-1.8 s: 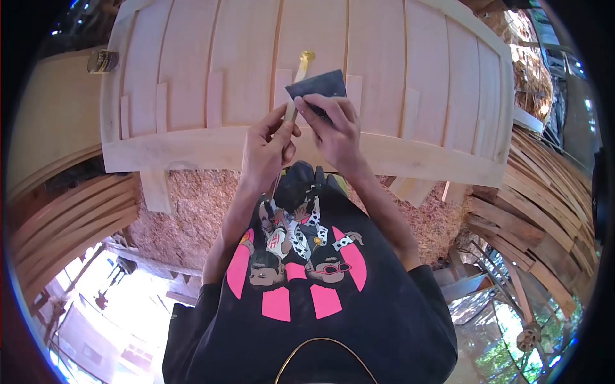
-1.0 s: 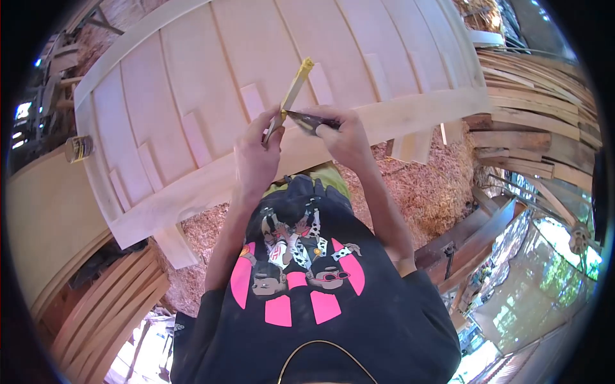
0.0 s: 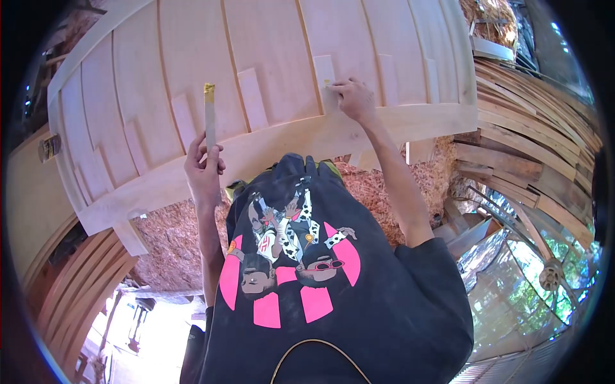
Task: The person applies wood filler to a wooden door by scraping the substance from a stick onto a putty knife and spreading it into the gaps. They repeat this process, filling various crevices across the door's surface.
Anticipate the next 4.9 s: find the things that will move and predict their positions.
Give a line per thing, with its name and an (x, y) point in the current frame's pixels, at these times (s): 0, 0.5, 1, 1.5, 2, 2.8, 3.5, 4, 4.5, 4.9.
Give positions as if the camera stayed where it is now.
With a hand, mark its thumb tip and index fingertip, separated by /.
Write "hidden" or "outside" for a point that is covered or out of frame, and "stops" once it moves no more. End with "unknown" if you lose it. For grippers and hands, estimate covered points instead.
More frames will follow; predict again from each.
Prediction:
wooden stick with yellow filler: (210, 130) (205, 127) (206, 131) (206, 127) (206, 127) (205, 127) (208, 125) (218, 120) (226, 120) (224, 109)
dark flat putty scraper: (337, 86) (337, 82) (331, 66) (326, 67) (329, 63) (335, 69) (327, 66) (280, 87) (266, 91) (253, 101)
left hand: (216, 147)/(207, 131) (211, 146)/(201, 130) (213, 149)/(202, 134) (212, 147)/(203, 131) (212, 147)/(203, 131) (212, 148)/(203, 132) (214, 144)/(205, 128) (222, 139)/(215, 123) (227, 140)/(227, 120) (227, 137)/(218, 115)
right hand: (340, 91)/(332, 85) (339, 86)/(330, 82) (328, 74)/(318, 69) (327, 71)/(318, 70) (332, 68)/(320, 65) (336, 72)/(328, 70) (331, 70)/(321, 67) (286, 97)/(268, 87) (273, 118)/(245, 105) (264, 118)/(240, 106)

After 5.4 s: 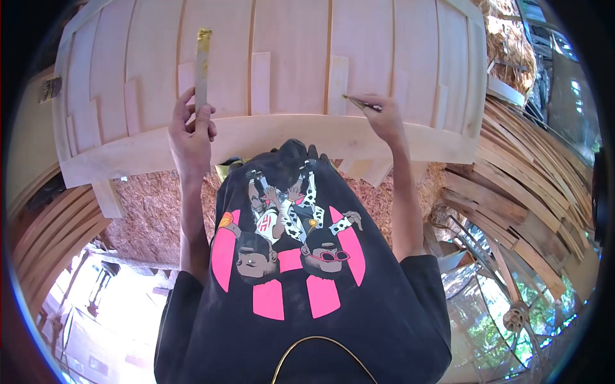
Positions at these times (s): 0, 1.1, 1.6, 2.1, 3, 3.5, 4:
wooden stick with yellow filler: (201, 84) (205, 95) (206, 90) (205, 93) (217, 87) (211, 90) hidden
dark flat putty scraper: (362, 103) (355, 113) (355, 112) (357, 105) (349, 114) stops
left hand: (208, 106)/(198, 89) (211, 117)/(201, 101) (212, 112)/(202, 96) (212, 115)/(202, 98) (221, 109)/(212, 91) (215, 112)/(206, 95) unknown
right hand: (363, 107)/(351, 96) (356, 117)/(345, 112) (357, 117)/(346, 113) (357, 116)/(345, 115) (351, 121)/(341, 116) stops

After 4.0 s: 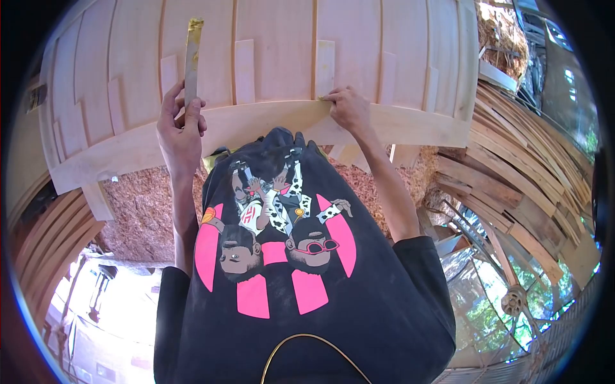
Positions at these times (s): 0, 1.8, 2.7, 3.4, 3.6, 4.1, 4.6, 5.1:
wooden stick with yellow filler: hidden (184, 84) (226, 76) (200, 80) (194, 89) (197, 86) stops
dark flat putty scraper: (332, 99) (332, 85) (276, 63) (331, 89) (332, 91) (324, 90) (336, 89) (329, 90)
right hand: (336, 104)/(326, 99) (332, 98)/(324, 103) (289, 85)/(269, 68) (326, 79)/(325, 71) (326, 85)/(325, 79) stops

